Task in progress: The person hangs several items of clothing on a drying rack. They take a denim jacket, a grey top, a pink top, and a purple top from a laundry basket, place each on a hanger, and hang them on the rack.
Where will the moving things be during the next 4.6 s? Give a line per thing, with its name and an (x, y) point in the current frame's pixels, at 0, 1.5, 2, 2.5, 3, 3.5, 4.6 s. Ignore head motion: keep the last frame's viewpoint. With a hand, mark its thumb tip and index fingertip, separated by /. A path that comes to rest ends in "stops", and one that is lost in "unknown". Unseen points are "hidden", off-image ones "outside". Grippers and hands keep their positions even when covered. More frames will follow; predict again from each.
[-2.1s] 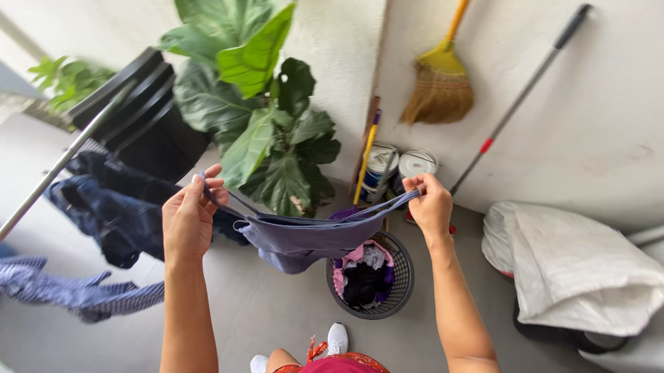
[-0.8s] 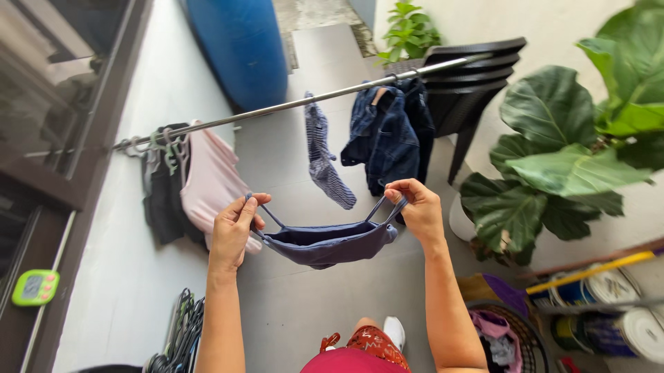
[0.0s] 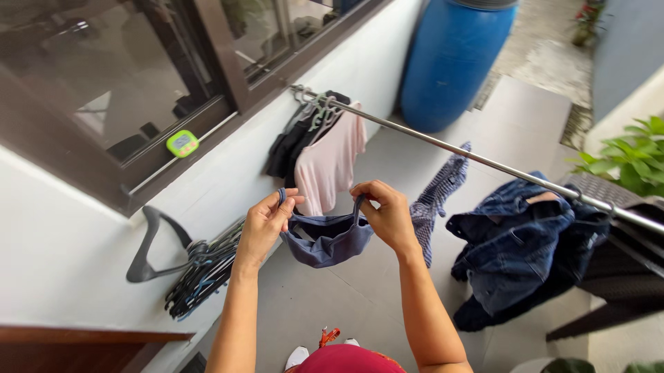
grey-blue strappy top: (326, 240) (290, 279) (296, 282) (283, 283) (225, 324) (167, 352) (156, 323)
left hand: (292, 198)/(298, 192) (272, 231)/(273, 220) (267, 234)/(269, 223) (248, 245)/(250, 231) (187, 275)/(194, 261) (138, 313)/(152, 302) (140, 315)/(156, 315)
right hand: (359, 198)/(355, 191) (293, 220)/(281, 216) (289, 222)/(277, 218) (285, 225)/(275, 227) (246, 236)/(244, 233) (222, 255)/(222, 253) (217, 252)/(221, 256)

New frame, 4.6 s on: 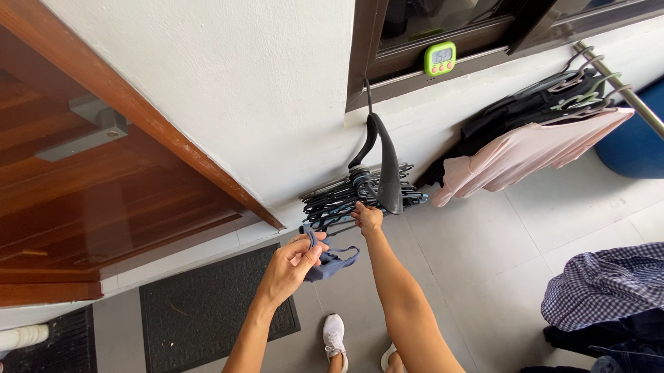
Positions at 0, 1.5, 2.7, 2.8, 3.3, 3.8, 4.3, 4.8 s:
grey-blue strappy top: (327, 264) (463, 322) (514, 328) (506, 313) (458, 258) (445, 255) (478, 262) (558, 287)
black plastic hanger: (348, 220) (516, 242) (601, 274) (636, 275) outside outside outside outside
left hand: (319, 248)/(326, 253) (475, 244)/(460, 247) (515, 257)/(500, 252) (494, 252)/(488, 247) (425, 244)/(419, 233) (397, 254)/(377, 261) (406, 276)/(386, 280) (511, 282)/(521, 260)
right hand: (356, 200)/(356, 205) (531, 254)/(529, 247) (627, 285)/(623, 273) outside/(658, 274) outside outside outside outside

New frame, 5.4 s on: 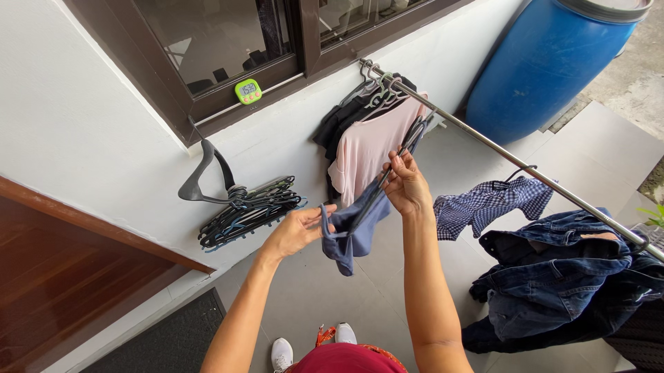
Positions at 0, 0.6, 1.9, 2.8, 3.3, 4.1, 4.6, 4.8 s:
grey-blue strappy top: (356, 226) (351, 235) (344, 236) (345, 239) stops
black plastic hanger: (386, 181) (371, 178) (359, 183) (352, 186) stops
left hand: (331, 229)/(333, 209) (350, 209)/(344, 189) (338, 205)/(333, 213) (334, 207)/(332, 216) (336, 209)/(332, 219) stops
right hand: (395, 157)/(399, 149) (366, 171)/(374, 161) (361, 168)/(368, 158) (351, 176)/(359, 160) stops

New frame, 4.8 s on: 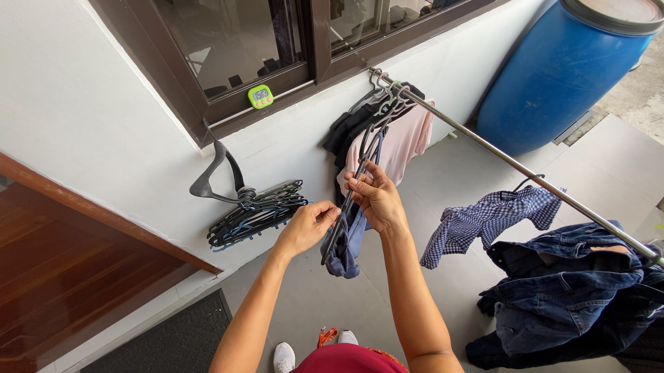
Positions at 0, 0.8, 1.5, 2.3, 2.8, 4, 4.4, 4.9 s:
grey-blue strappy top: (345, 242) (340, 236) (350, 231) (338, 243) (366, 230) (382, 192) (394, 174) (434, 185)
black plastic hanger: (355, 189) (350, 187) (355, 196) (349, 179) (377, 186) (426, 141) (451, 140) (448, 157)
left hand: (340, 210)/(334, 220) (337, 206)/(332, 218) (328, 196)/(327, 189) (285, 183)/(293, 182) (315, 198)/(318, 196) (342, 206)/(336, 188) (354, 170)/(357, 162) (376, 127)/(379, 118)
right hand: (354, 179)/(360, 161) (350, 175)/(357, 157) (348, 181)/(342, 170) (366, 173)/(360, 164) (393, 181)/(392, 174) (449, 144)/(452, 139) (467, 145)/(469, 142) (454, 163)/(457, 161)

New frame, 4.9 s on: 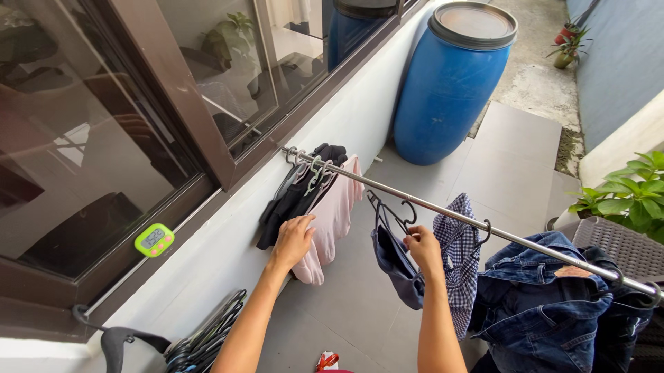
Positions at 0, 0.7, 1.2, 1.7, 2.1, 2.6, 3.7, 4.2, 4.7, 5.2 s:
grey-blue strappy top: (397, 267) (350, 252) (326, 237) (340, 237) stops
black plastic hanger: (399, 230) (360, 210) (333, 196) stops
left hand: (313, 229)/(313, 216) (301, 219)/(299, 205) (286, 221)/(284, 209) (279, 226)/(276, 214) (280, 253)/(276, 238) (302, 319)/(296, 299) outside outside outside outside
right hand: (408, 236)/(409, 231) (357, 212)/(362, 203) (323, 206)/(333, 194) (317, 203)/(319, 191) (306, 218)/(304, 202) (333, 280)/(328, 259) outside outside outside outside

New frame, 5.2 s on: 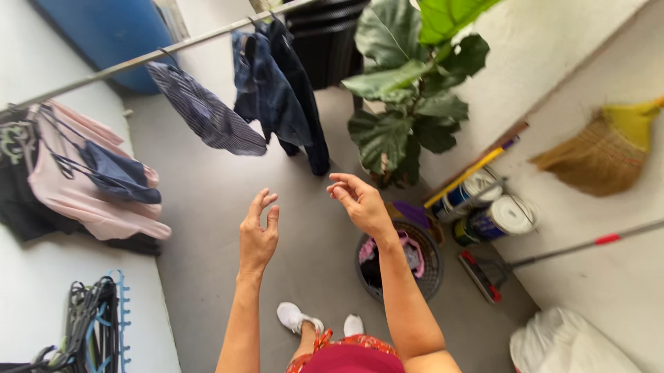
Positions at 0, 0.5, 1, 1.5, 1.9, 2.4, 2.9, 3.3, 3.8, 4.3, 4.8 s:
pink and purple garment: (399, 249) (399, 249) (399, 249) (399, 249) (403, 238) (405, 257) (455, 202) (436, 219) (366, 217) (311, 205) (329, 238)
left hand: (276, 204)/(267, 189) (353, 215)/(339, 188) (375, 217)/(368, 195) (384, 224)/(380, 207) (385, 230)/(382, 216) (395, 232)/(395, 222) (443, 239)/(446, 209) (388, 206)/(397, 204) (343, 147)/(353, 148) (238, 196)/(224, 199) (292, 191)/(296, 187)
right hand: (335, 188)/(330, 177) (421, 207)/(416, 196) (434, 226)/(430, 220) (411, 251)/(410, 246) (409, 257)/(410, 248) (430, 262)/(429, 261) (452, 226)/(449, 222) (518, 172)/(511, 172) (370, 247)/(383, 204) (358, 179)/(355, 169) (318, 225)/(318, 174)

